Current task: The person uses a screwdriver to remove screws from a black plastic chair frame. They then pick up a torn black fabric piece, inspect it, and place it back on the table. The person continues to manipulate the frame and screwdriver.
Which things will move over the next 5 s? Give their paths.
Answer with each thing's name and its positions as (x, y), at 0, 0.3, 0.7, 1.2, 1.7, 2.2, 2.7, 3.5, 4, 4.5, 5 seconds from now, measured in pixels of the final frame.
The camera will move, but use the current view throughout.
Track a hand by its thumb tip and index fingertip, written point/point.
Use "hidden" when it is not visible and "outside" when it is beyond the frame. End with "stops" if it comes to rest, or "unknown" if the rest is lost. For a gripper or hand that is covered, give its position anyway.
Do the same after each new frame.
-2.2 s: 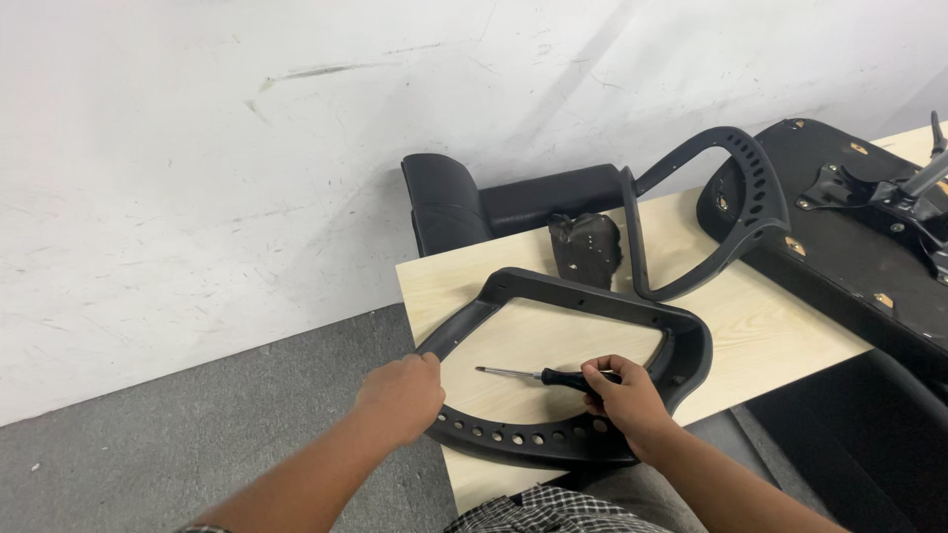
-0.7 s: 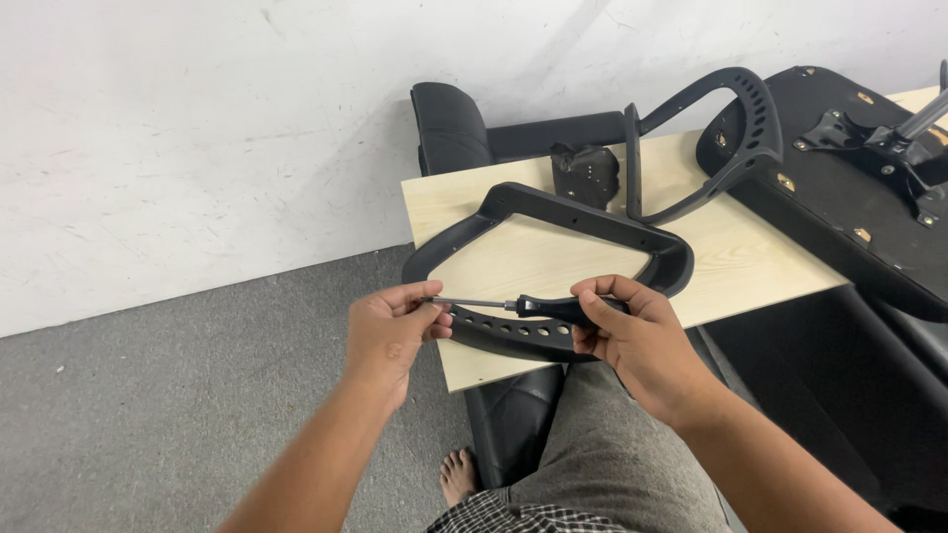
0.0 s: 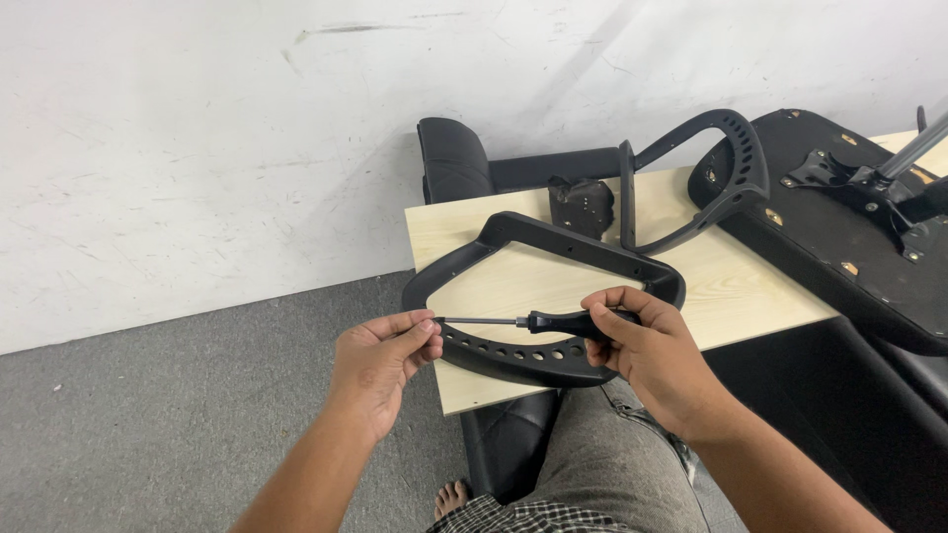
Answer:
black-handled screwdriver: (536, 321) (546, 322) (548, 328) (553, 333) (576, 302) (533, 283) (529, 286) (549, 287) stops
torn black fabric piece: (581, 206) (581, 206) (581, 206) (581, 206) (581, 206) (581, 206) (581, 206) (581, 206) (581, 206) (602, 195) (594, 192)
left hand: (428, 323)/(432, 318) (433, 319)/(437, 320) (437, 323)/(438, 324) (444, 336)/(446, 335) (445, 319)/(447, 323) (452, 323)/(455, 324) (473, 314)/(475, 313) (517, 280)/(511, 279) (547, 240)/(546, 248) (523, 246)/(525, 252) (522, 245)/(522, 254)
right hand: (599, 305)/(583, 310) (610, 305)/(593, 308) (612, 310)/(597, 316) (616, 312)/(603, 317) (619, 296)/(609, 300) (573, 297)/(559, 292) (555, 292)/(550, 285) (523, 283)/(521, 287) (574, 234)/(576, 231) (568, 238)/(565, 238) (575, 238)/(568, 237)

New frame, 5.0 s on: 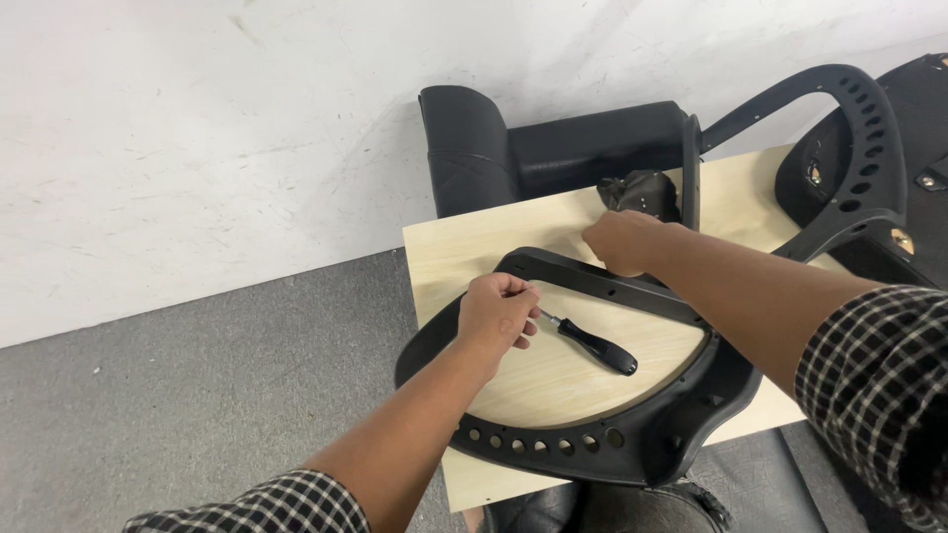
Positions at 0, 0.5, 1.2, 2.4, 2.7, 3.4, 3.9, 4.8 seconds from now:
torn black fabric piece: (641, 195) (556, 201) (508, 332) (522, 407) (521, 421) (517, 445) (516, 459) (502, 450)
left hand: (537, 292)/(538, 301) (517, 249)/(530, 262) (413, 281)/(496, 290) (508, 342)/(509, 326) (518, 366)/(487, 339) (523, 398)/(455, 358) (526, 420)/(448, 374) (504, 398)/(452, 366)
right hand: (610, 258)/(602, 253) (575, 268)/(560, 255) (498, 422)/(493, 416) (548, 341)/(546, 340) (548, 354)/(541, 349) (536, 398)/(531, 383) (531, 407)/(533, 389) (509, 402)/(506, 387)

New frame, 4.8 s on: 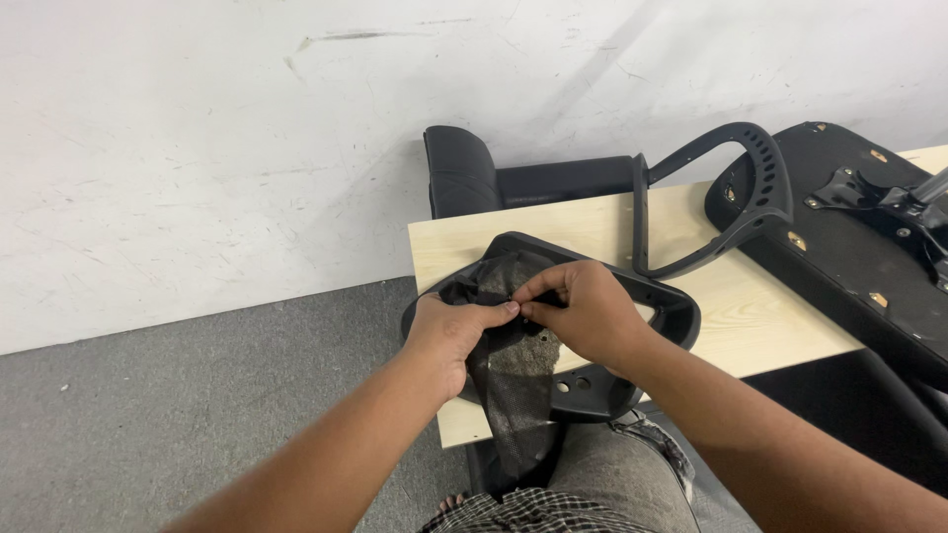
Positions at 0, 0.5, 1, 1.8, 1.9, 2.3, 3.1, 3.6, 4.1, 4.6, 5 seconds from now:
torn black fabric piece: (515, 349) (513, 342) (518, 324) (525, 334) (526, 334) (529, 325) (531, 328) stops
left hand: (517, 308)/(465, 307) (523, 299)/(479, 289) (517, 301)/(495, 295) (522, 304)/(506, 301) (524, 302)/(500, 295) (524, 300)/(492, 293) (525, 300)/(475, 288) (528, 300)/(492, 291) (527, 290)/(488, 292) (529, 301)/(488, 293) (526, 300)/(497, 291)
right hand: (520, 311)/(516, 304) (532, 302)/(533, 293) (531, 301)/(576, 248) (536, 299)/(530, 304) (538, 300)/(531, 302) (533, 301)/(537, 307) (534, 298)/(539, 303) (535, 297)/(536, 301) (539, 298)/(536, 303) (539, 300)/(541, 307) (537, 302)/(551, 312)

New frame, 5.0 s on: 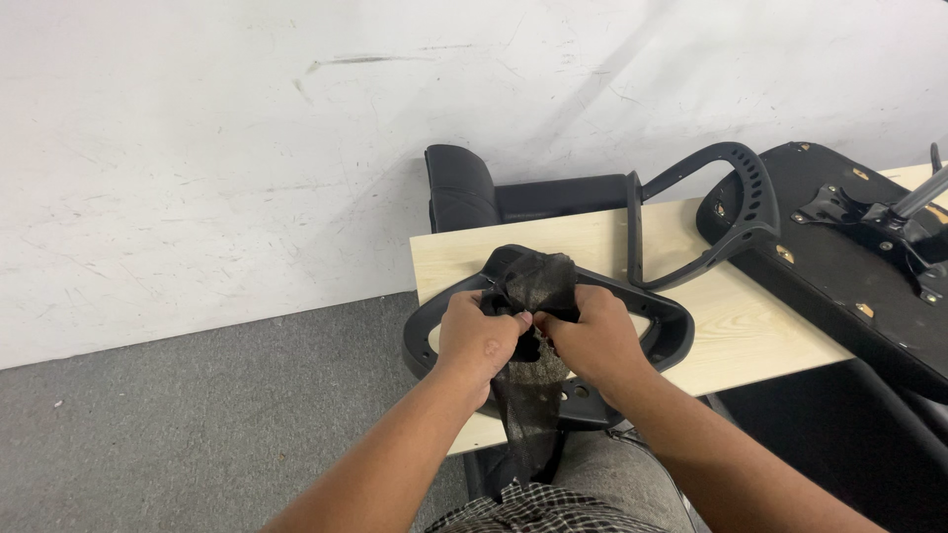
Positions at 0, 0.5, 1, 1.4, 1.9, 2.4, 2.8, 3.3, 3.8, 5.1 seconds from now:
torn black fabric piece: (530, 348) (532, 347) (536, 344) (534, 341) (534, 342) (533, 345) (530, 349) (532, 345) (526, 333) (522, 321)
left hand: (527, 316)/(498, 306) (532, 316)/(510, 313) (534, 313)/(479, 307) (534, 314)/(475, 306) (529, 315)/(504, 312) (528, 317)/(497, 314) (524, 322)/(498, 320) (527, 321)/(504, 319) (512, 301)/(497, 298) (485, 287)/(478, 288)
right hand: (538, 318)/(552, 327) (544, 316)/(554, 324) (548, 309)/(539, 315) (547, 307)/(537, 312) (542, 309)/(533, 315) (538, 313)/(533, 318) (535, 319)/(534, 324) (539, 312)/(535, 316) (552, 297)/(543, 303) (553, 312)/(550, 312)

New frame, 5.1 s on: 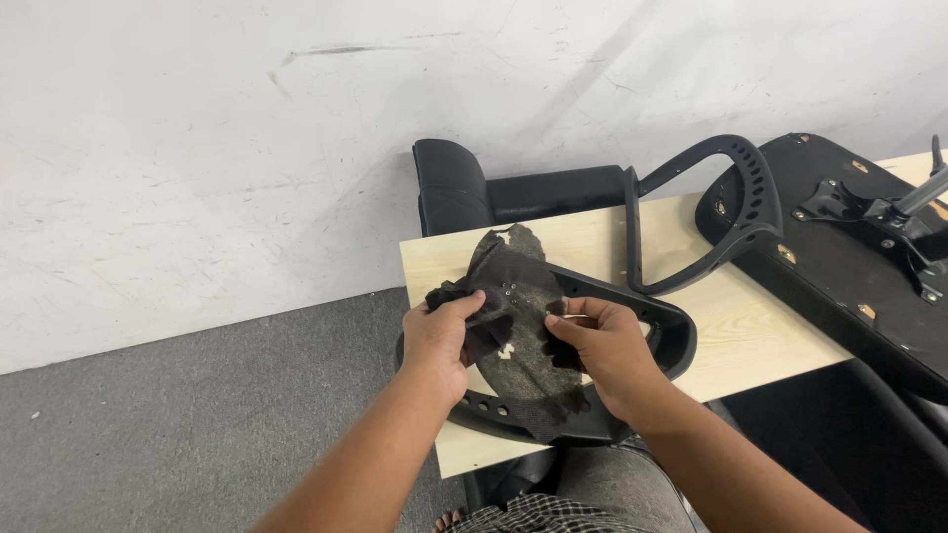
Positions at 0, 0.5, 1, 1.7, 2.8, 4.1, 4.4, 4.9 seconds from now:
torn black fabric piece: (518, 329) (544, 344) (542, 345) (525, 320) (514, 316) (637, 297) (681, 322) (714, 348)
left hand: (479, 295)/(472, 295) (511, 298)/(503, 314) (516, 325)/(501, 321) (493, 312)/(488, 313) (478, 310)/(472, 302) (478, 319)/(476, 328) (475, 329)/(472, 340) (477, 333)/(474, 344)
right hand: (550, 319)/(547, 319) (574, 332)/(568, 332) (570, 330)/(564, 331) (588, 328)/(583, 324) (580, 365)/(578, 349) (677, 353)/(682, 349) (722, 379)/(725, 377) (740, 412)/(747, 407)

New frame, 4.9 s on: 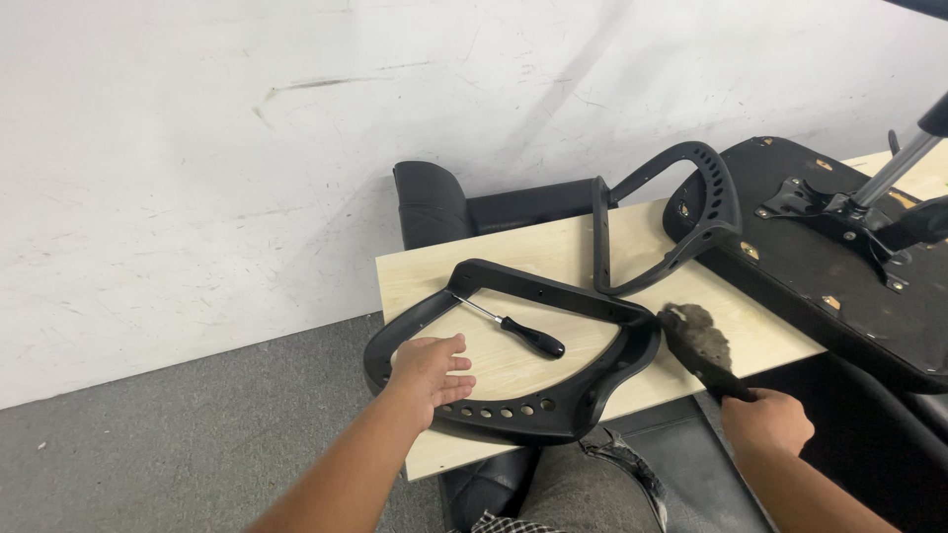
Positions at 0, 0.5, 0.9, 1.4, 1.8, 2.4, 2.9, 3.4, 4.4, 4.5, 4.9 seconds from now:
black-handled screwdriver: (510, 324) (510, 324) (510, 324) (510, 324) (510, 324) (521, 337) (518, 356) (509, 357) (506, 359) (509, 363) (529, 382)
black plastic chair armrest frame: (538, 287) (538, 287) (538, 287) (538, 287) (550, 290) (544, 289) (545, 299) (540, 304) (531, 305) (529, 306) (539, 322)
torn black fabric piece: (699, 343) (707, 313) (697, 308) (705, 311) stops
left hand: (460, 339)/(460, 350) (447, 341)/(448, 349) (455, 321)/(447, 344) (438, 365)/(433, 367) (414, 384)/(394, 348) (442, 400)/(409, 348) (451, 424)/(409, 363) (446, 440)/(416, 370) (415, 428)/(416, 370) (409, 429)/(418, 365) (409, 438)/(418, 370)
right hand: (729, 406)/(738, 401) (691, 370)/(716, 358) (662, 352)/(673, 342) (588, 352)/(589, 345) (575, 397)/(557, 352) (564, 391)/(562, 378) (584, 393)/(560, 381) (583, 392)/(565, 384) (577, 387)/(572, 385) (576, 386)/(572, 385) (569, 383)/(573, 378)

